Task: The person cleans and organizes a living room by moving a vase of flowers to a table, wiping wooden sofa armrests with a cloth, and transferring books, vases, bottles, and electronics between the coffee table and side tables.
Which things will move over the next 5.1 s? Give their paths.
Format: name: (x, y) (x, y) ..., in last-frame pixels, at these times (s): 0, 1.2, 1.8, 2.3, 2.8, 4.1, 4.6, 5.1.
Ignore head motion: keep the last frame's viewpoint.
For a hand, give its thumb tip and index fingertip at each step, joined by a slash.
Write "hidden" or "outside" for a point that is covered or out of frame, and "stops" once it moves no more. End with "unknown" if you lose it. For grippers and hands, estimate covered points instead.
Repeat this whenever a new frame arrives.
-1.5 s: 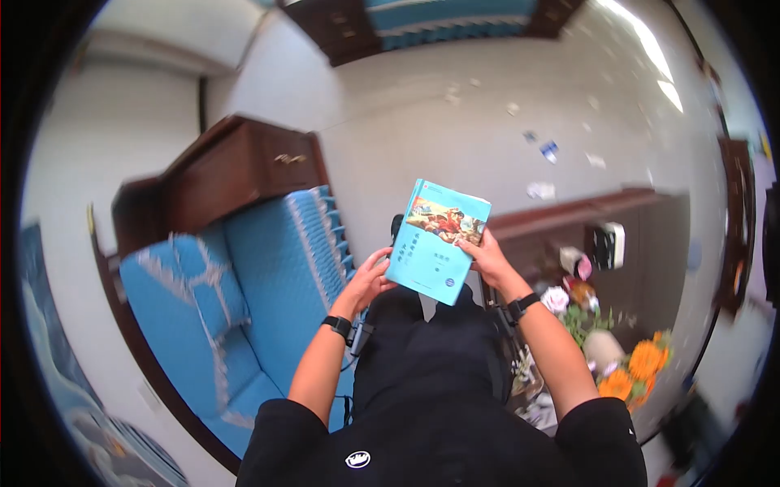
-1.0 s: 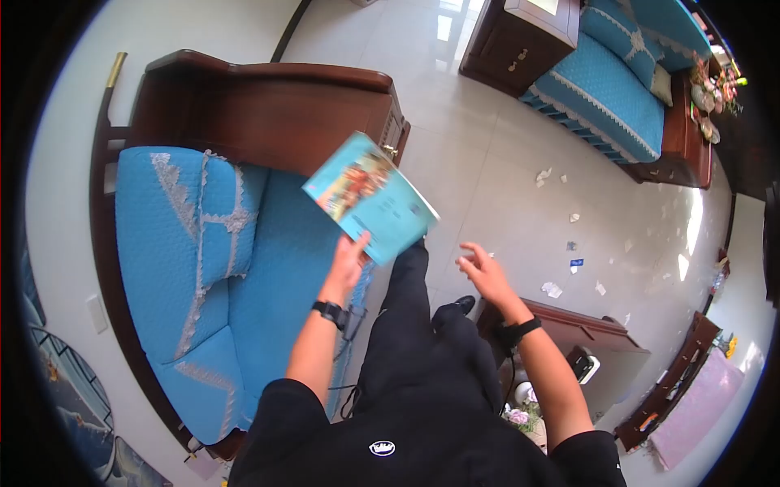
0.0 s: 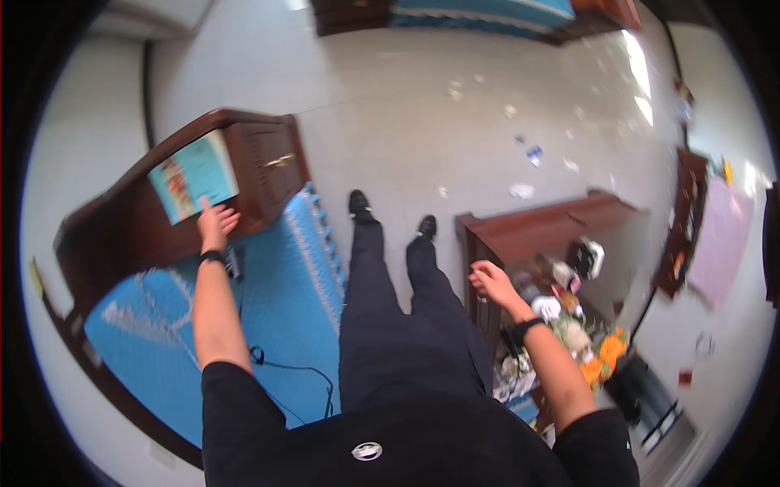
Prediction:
small vase of pink flowers: (551, 321) (561, 329) (562, 314) (409, 228) (133, 234) (93, 269) stops
left hand: (204, 196)/(225, 206) (478, 276)/(473, 278) (432, 268)/(431, 271) (260, 244)/(257, 239) (219, 228)/(233, 201) (228, 209)/(204, 238) (226, 214)/(199, 243) (264, 248)/(261, 251)
right hand: (476, 271)/(473, 269) (542, 318)/(537, 310) (536, 309)/(531, 305) (414, 237)/(416, 207) (171, 224)/(178, 216) (105, 255)/(111, 252) (127, 251)/(132, 243) (204, 175)/(197, 181)

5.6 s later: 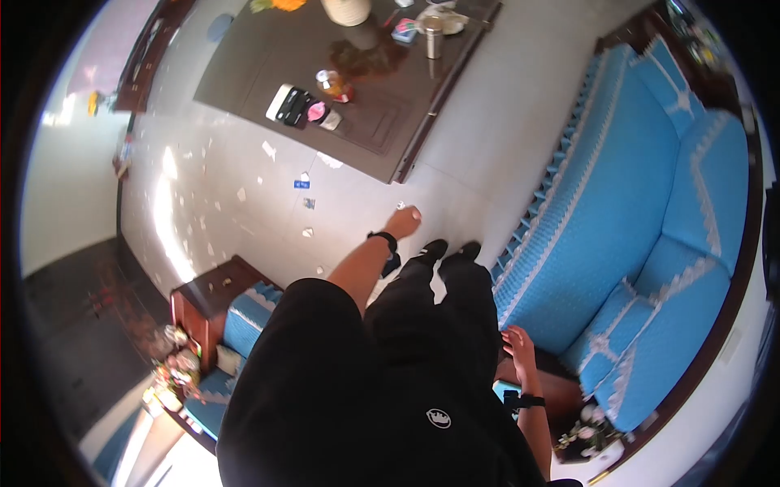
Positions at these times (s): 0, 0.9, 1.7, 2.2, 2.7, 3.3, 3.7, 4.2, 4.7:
bottle with pink and black lid: (323, 116) (324, 112) (331, 138) (321, 169) (330, 298) (398, 418) (398, 437) (377, 452) (368, 456)
amber tea bottle with white cap: (333, 85) (333, 85) (330, 87) (360, 148) (379, 189) (310, 371) (308, 457) (303, 461) (301, 460)
left hand: (418, 217)/(417, 217) (330, 116)/(314, 101) (334, 148)/(326, 126) (326, 180)/(312, 161) (344, 297)/(324, 296) (407, 408)/(397, 415) (403, 425)/(403, 433) (379, 440)/(385, 446) (369, 444)/(377, 450)
right hand: (510, 334)/(506, 329) (503, 113)/(502, 115) (318, 91)/(321, 72) (353, 154)/(346, 135) (374, 199)/(360, 182) (314, 376)/(301, 366) (313, 458)/(303, 451) stops

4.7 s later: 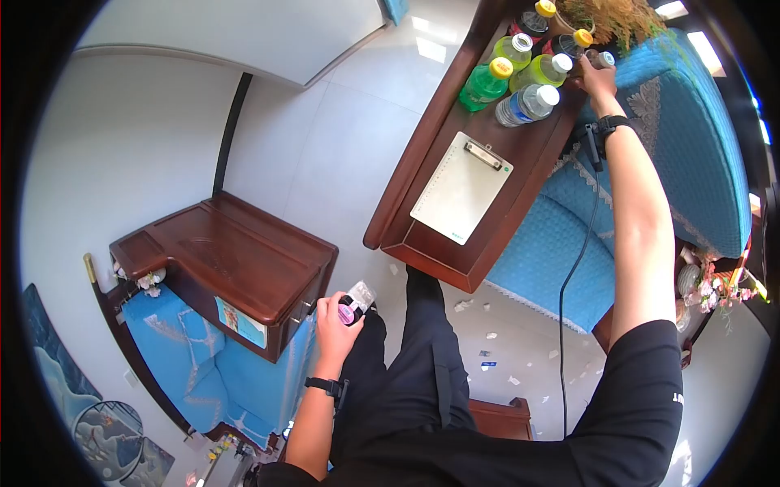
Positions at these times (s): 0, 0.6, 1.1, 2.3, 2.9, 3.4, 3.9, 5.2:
bottle with pink and black lid: (353, 304) (362, 309) (340, 359) (573, 107) (569, 99) (556, 117) hidden hidden
left hand: (361, 319)/(345, 296) (367, 322)/(355, 302) (368, 350)/(361, 328) (356, 344)/(355, 335) (355, 347)/(355, 341) (356, 374)/(354, 370) (422, 418)/(423, 415) (438, 457)/(447, 465)
right hand: (575, 52)/(595, 61) (578, 78)/(595, 83) (412, 347)/(397, 316) (551, 99)/(581, 114) (550, 98)/(586, 115) (475, 312)/(478, 297) (369, 369)/(374, 369) (336, 448)/(335, 443)

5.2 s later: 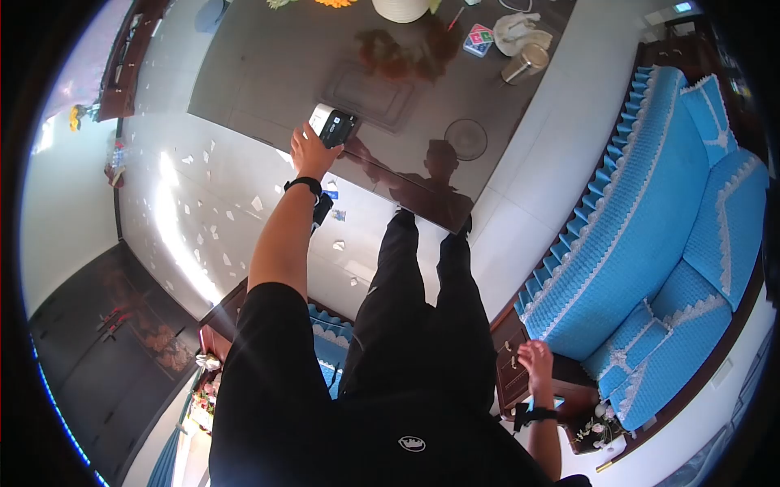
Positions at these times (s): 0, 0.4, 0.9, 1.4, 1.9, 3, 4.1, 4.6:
light blue books: (538, 407) (538, 407) (538, 407) (538, 407) (538, 407) (541, 408) (568, 412) (568, 411)
black and white box-shaped device: (333, 125) (337, 124) (426, 215) (571, 366) (576, 421) (585, 413) stops
left hand: (339, 146)/(307, 120) (337, 142)/(312, 113) (420, 233)/(429, 188) (563, 367)/(590, 366) (577, 416)/(585, 425) (586, 410)/(590, 419) (592, 410)/(597, 417) (584, 335)/(586, 333)
right hand: (530, 343)/(529, 342) (480, 356)/(477, 356) (476, 368)/(469, 366) (460, 414)/(457, 409) (441, 394)/(441, 388) (540, 404)/(540, 413) (568, 408)/(565, 416) (536, 398)/(546, 402)

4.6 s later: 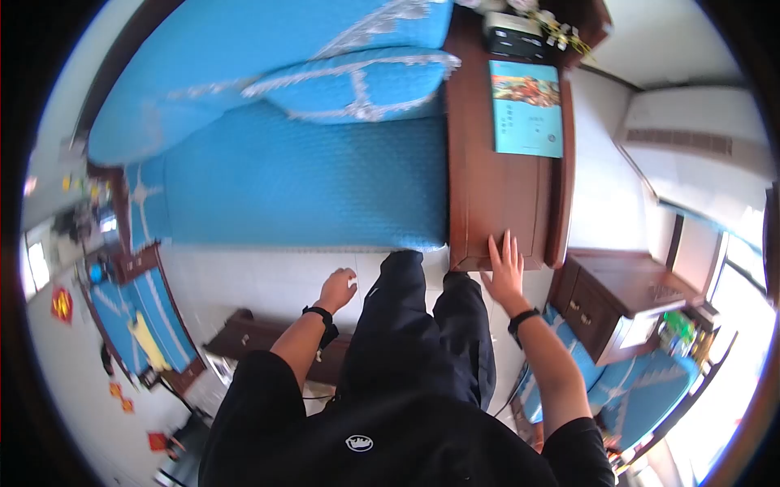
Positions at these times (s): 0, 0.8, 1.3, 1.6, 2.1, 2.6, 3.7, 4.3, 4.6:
metal thermos: (276, 391) (276, 391) (276, 391) (276, 391) (277, 392) (277, 395) (221, 397) (244, 405) (242, 409)
left hand: (355, 286)/(353, 277) (417, 400)/(417, 397) (403, 401)/(405, 398) (314, 408)/(312, 406) (268, 397)/(266, 404) (267, 401)/(266, 404) (209, 399)/(214, 406) (235, 407)/(238, 413) (234, 411)/(237, 418)
right hand: (485, 271)/(494, 237) (493, 295)/(495, 287) (365, 365)/(369, 357) (361, 339)/(368, 330) (231, 340)/(238, 336) (214, 339)/(220, 336) (156, 300)/(159, 296) (172, 330)/(175, 325) (171, 332)/(174, 327)

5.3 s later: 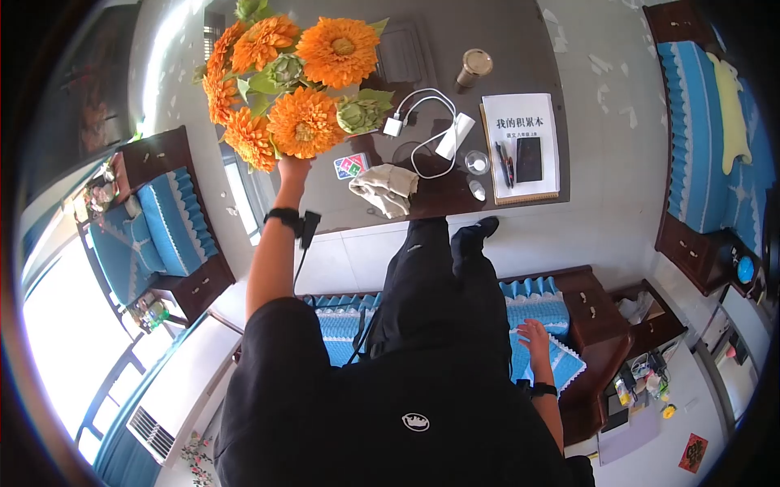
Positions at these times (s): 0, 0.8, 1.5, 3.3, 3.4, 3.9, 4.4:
white vase of orange sunflowers: (290, 91) (267, 107) (246, 123) (601, 416) (593, 423) (584, 421) (580, 421)
right hand: (529, 323)/(524, 320) (518, 338)/(514, 334) (520, 329)/(514, 325) (519, 370)/(517, 363) (518, 369)/(518, 362) (546, 358)/(548, 352) (564, 362)/(566, 356)

